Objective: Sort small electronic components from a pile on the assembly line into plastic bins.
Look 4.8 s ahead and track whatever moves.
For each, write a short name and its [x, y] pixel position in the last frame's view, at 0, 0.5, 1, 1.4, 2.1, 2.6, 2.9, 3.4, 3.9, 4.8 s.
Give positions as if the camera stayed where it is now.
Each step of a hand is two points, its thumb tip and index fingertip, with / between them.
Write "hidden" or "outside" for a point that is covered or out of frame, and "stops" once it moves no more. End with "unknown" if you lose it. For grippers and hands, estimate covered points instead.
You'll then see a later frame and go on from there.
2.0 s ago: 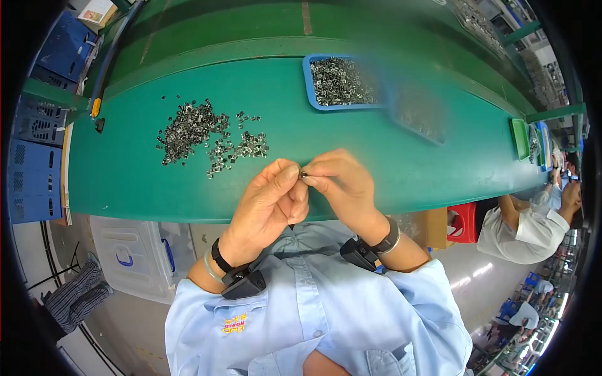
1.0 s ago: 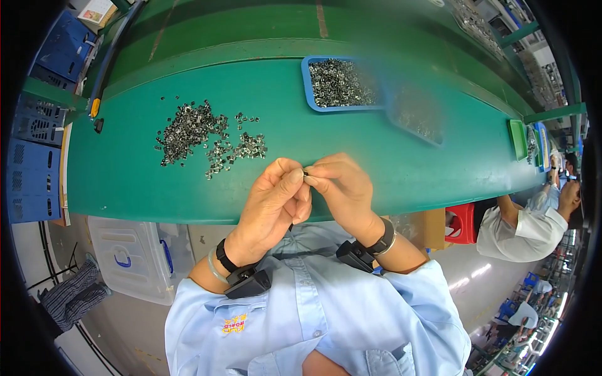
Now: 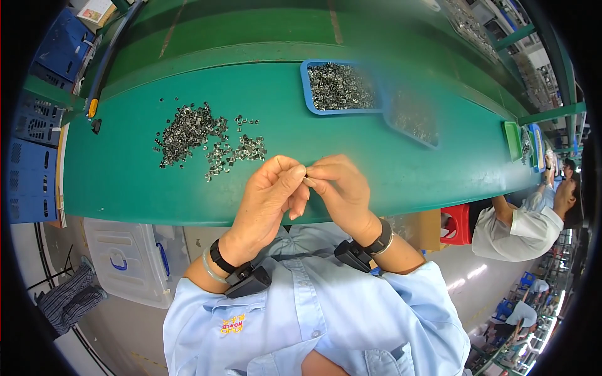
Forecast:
small black metal component: hidden hidden hidden [262, 138] [291, 165] [295, 172] [295, 174] [301, 176] stops
left hand: [295, 164]/[302, 175] [291, 170]/[303, 177] [264, 182]/[273, 188] [254, 182]/[266, 188] [279, 164]/[289, 170] [284, 165]/[297, 173] [284, 169]/[294, 177] [287, 171]/[294, 179] [287, 167]/[300, 177] [287, 173]/[303, 174]
right hand: [307, 182]/[310, 174] [310, 178]/[312, 171] [358, 89]/[360, 80] [269, 139]/[269, 131] [296, 175]/[296, 166] [302, 178]/[304, 170] [301, 182]/[303, 172] [303, 185]/[306, 175] stops

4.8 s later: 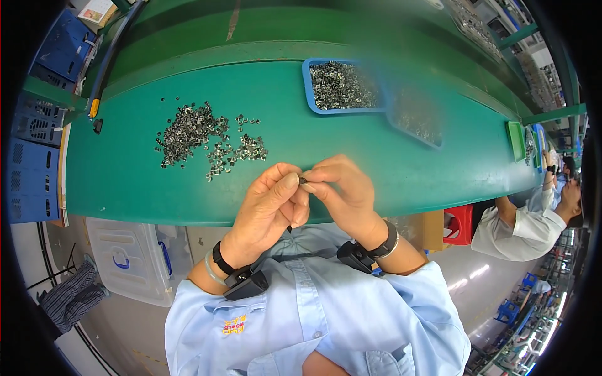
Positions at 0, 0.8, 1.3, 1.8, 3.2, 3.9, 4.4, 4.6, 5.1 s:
small black metal component: [258, 121] [258, 121] [258, 121] [258, 121] [258, 121] [258, 121] [270, 149] [280, 164] [299, 173]
left hand: [288, 174]/[303, 175] [284, 170]/[296, 178] [288, 172]/[295, 178] [289, 172]/[296, 178] [300, 173]/[306, 180] [264, 190]/[271, 191] [258, 162]/[267, 164] [268, 158]/[284, 163] [286, 167]/[299, 173]
right hand: [306, 187]/[308, 178] [304, 186]/[306, 177] [302, 185]/[306, 177] [305, 183]/[307, 176] [309, 182]/[311, 179] [275, 136]/[269, 126] [279, 154]/[279, 142] [285, 171]/[290, 158] [301, 180]/[306, 170]

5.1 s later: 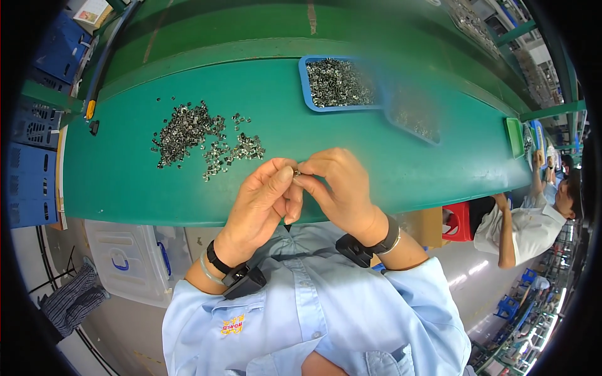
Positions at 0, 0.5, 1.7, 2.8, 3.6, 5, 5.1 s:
small black metal component: [296, 172] [298, 174] [295, 179] [299, 188] [302, 179] hidden hidden
left hand: [283, 165]/[296, 171] [282, 167]/[297, 175] [285, 173]/[290, 180] [284, 179]/[296, 185] [285, 170]/[296, 180] [259, 179]/[268, 184] [259, 179]/[269, 184]
right hand: [299, 179]/[304, 169] [304, 181]/[307, 172] [298, 186]/[299, 179] [304, 192]/[304, 184] [305, 185]/[307, 178] [272, 117]/[269, 108] [265, 120]/[263, 111]

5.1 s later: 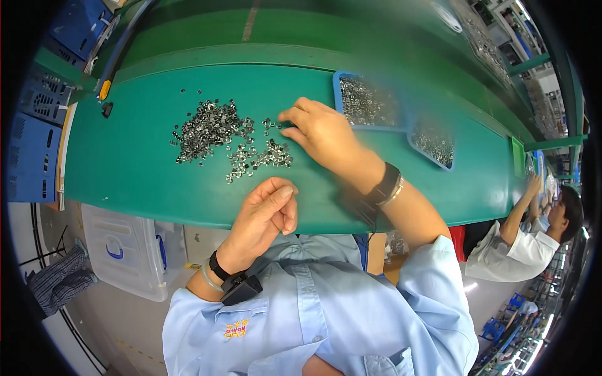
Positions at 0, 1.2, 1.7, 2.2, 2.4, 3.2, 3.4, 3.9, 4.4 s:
small black metal component: [279, 125] [321, 185] [322, 192] [327, 191] [327, 191] [331, 202] [330, 199] stops
left hand: [284, 188]/[292, 193] [310, 181]/[320, 182] [311, 186]/[317, 193] [314, 184]/[322, 191] [316, 184]/[322, 193] [318, 193]/[323, 200] [320, 189]/[321, 198] stops
right hand: [293, 128]/[291, 120] [324, 190]/[328, 181] [324, 198]/[329, 193] [327, 198]/[335, 191] [327, 197]/[333, 190] unknown

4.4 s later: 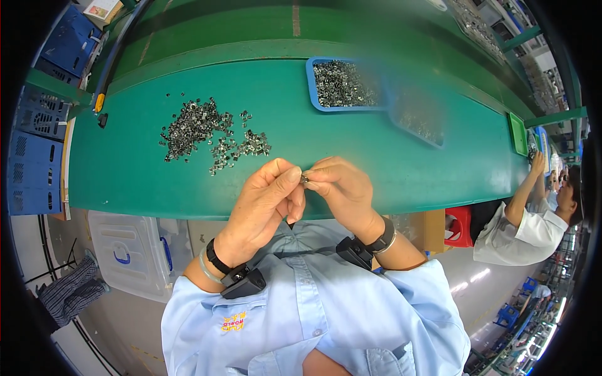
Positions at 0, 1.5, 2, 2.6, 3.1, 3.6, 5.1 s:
small black metal component: hidden [263, 117] [300, 161] [300, 169] [297, 175] [301, 171] [305, 173]
left hand: [294, 169]/[298, 182] [266, 169]/[276, 173] [288, 160]/[296, 162] [292, 165]/[298, 167] [287, 170]/[291, 176] [290, 165]/[294, 173] [292, 169]/[299, 179]
right hand: [307, 185]/[309, 178] [268, 122]/[269, 115] [305, 172]/[292, 140] [305, 174]/[307, 164] [303, 183]/[305, 174] [307, 176]/[307, 170] [306, 181]/[310, 175]

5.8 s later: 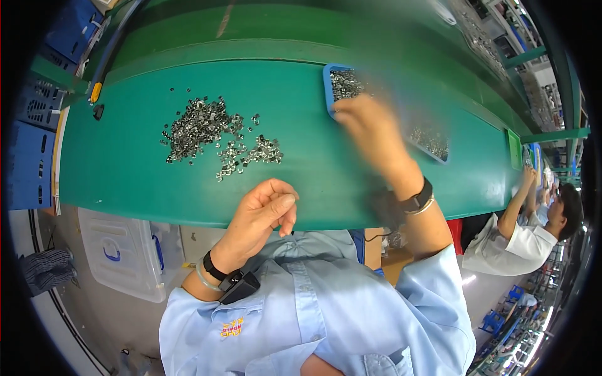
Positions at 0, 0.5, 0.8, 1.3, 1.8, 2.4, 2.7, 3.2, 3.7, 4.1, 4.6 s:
small black metal component: hidden [292, 139] [311, 162] [314, 176] [313, 178] [315, 180] [317, 185] [317, 190] [320, 184] [343, 146] hidden
left hand: [288, 194]/[294, 198] [281, 187]/[288, 190] [294, 171]/[303, 173] [302, 170]/[313, 177] [305, 175]/[311, 181] [307, 175]/[309, 185] [302, 177]/[312, 188] [306, 181]/[307, 191] [311, 179]/[315, 187] [312, 178]/[316, 181] [290, 204]/[296, 207]
right hand: [346, 112]/[345, 104] [298, 145]/[291, 133] [314, 168]/[304, 133] [316, 184]/[313, 162] [319, 185]/[321, 176] [320, 186]/[322, 178] [319, 193]/[323, 184] [318, 194]/[322, 188] [320, 189]/[323, 183] [352, 146]/[354, 141] [298, 154]/[295, 144]

